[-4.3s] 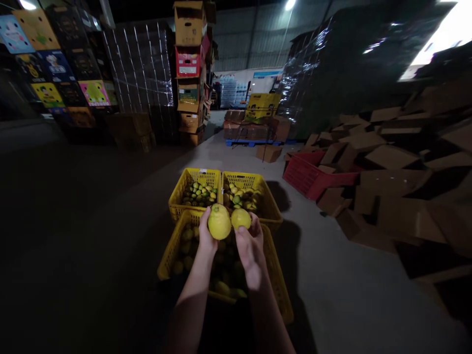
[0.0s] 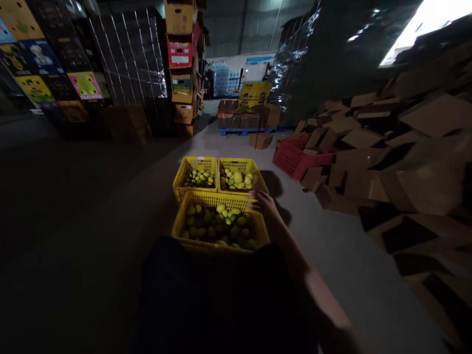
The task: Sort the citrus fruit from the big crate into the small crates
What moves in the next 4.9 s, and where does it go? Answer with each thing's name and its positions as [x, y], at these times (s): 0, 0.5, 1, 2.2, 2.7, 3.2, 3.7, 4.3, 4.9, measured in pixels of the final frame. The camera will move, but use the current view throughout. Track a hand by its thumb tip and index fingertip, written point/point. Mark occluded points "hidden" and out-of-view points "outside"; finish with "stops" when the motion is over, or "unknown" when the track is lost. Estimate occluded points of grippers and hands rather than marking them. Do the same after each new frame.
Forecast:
smooth yellow lemon: hidden hidden hidden [223, 220] [256, 218] [283, 228] [277, 228] [238, 206] [238, 203]
right hand: [249, 192]/[249, 194] [280, 303]/[274, 289] [248, 262]/[244, 255] [258, 216]/[254, 218] [259, 211]/[253, 212] [285, 220]/[281, 223] [280, 219]/[277, 223] [238, 203]/[239, 199] [240, 197]/[239, 198]

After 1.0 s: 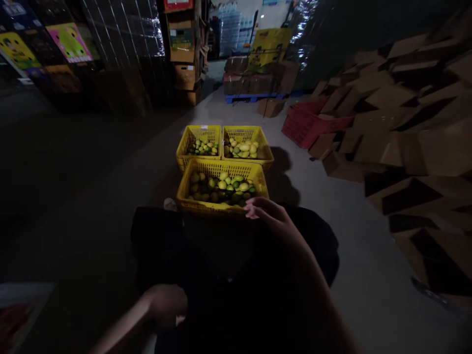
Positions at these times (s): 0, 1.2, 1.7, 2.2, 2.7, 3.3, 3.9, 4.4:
smooth yellow lemon: hidden [227, 186] [261, 177] [287, 185] [281, 186] [243, 166] [244, 163] [239, 167]
left hand: [173, 323]/[182, 334] [233, 184]/[231, 187] [234, 162]/[233, 173] [228, 198]/[228, 195] [227, 197]/[226, 195] [222, 166]/[215, 153] [232, 171]/[223, 164] [230, 167]/[221, 153]
right hand: [251, 207]/[247, 203] [262, 175]/[259, 178] [264, 170]/[258, 171] [290, 178]/[286, 182] [285, 178]/[281, 182] [244, 162]/[244, 160] [246, 157]/[244, 159] [235, 175]/[239, 159]

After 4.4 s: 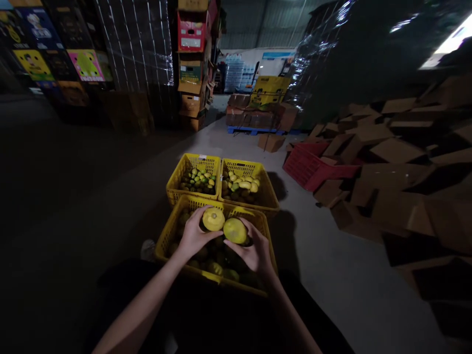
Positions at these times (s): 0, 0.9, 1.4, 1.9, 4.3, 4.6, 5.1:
smooth yellow lemon: [235, 231] [232, 227] [236, 231] hidden [213, 234] [208, 228] [204, 231]
large bumpy yellow lemon: [213, 219] [209, 221] [209, 233] [212, 237] [236, 240] [232, 239] [225, 241]
left hand: [223, 231]/[212, 207] [202, 209]/[218, 218] [204, 217]/[215, 215] unknown
right hand: [229, 243]/[237, 220] [242, 218]/[228, 224] [243, 219]/[237, 218] [203, 253]/[214, 222] [240, 222]/[232, 227] [238, 227]/[234, 227] [232, 228]/[226, 230]

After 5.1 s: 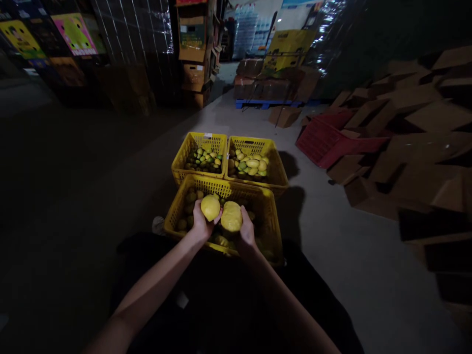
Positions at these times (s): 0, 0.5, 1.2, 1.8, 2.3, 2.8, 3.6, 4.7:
smooth yellow lemon: [210, 207] [214, 207] [213, 201] [216, 195] [212, 191] [210, 206] [210, 209] [207, 207]
large bumpy yellow lemon: [231, 216] [237, 216] [239, 209] [239, 198] [238, 196] [232, 210] [232, 217] [232, 214]
left hand: [203, 199]/[211, 199] [206, 197]/[215, 198] [205, 193]/[215, 194] [222, 208]/[211, 186] [207, 192]/[207, 183] [206, 187]/[215, 188] [205, 197]/[214, 196] [201, 194]/[211, 195]
right hand: [238, 204]/[232, 206] [243, 204]/[235, 203] [246, 197]/[238, 201] [229, 210]/[247, 192] [241, 205]/[244, 193] [239, 202]/[226, 203] [241, 203]/[226, 202] [227, 221]/[239, 202]

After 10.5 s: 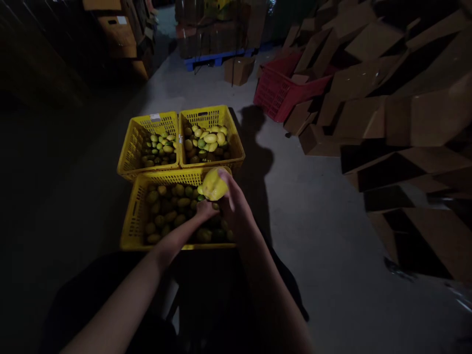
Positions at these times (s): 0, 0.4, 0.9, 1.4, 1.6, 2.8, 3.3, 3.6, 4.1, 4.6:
oval yellow lemon: [215, 184] [203, 189] [183, 206] [176, 205] [173, 205] [175, 203] [178, 211] stops
small green citrus fruit: [215, 206] [170, 182] [157, 212] [151, 216] [145, 210] [147, 208] [151, 212] stops
left hand: [218, 207]/[213, 204] [171, 192]/[170, 182] [157, 223]/[159, 201] [155, 227]/[157, 201] [149, 222]/[148, 198] [150, 218]/[149, 199] [142, 204]/[159, 214] [145, 203]/[160, 215] [148, 199]/[158, 216] [147, 199]/[157, 221]
right hand: [221, 171]/[210, 176] [187, 198]/[199, 183] [173, 216]/[183, 190] [166, 221]/[181, 192] [163, 220]/[176, 190] [165, 215]/[176, 189] [177, 194]/[170, 204] [183, 193]/[165, 213] [184, 193]/[169, 218] [182, 193]/[170, 215]

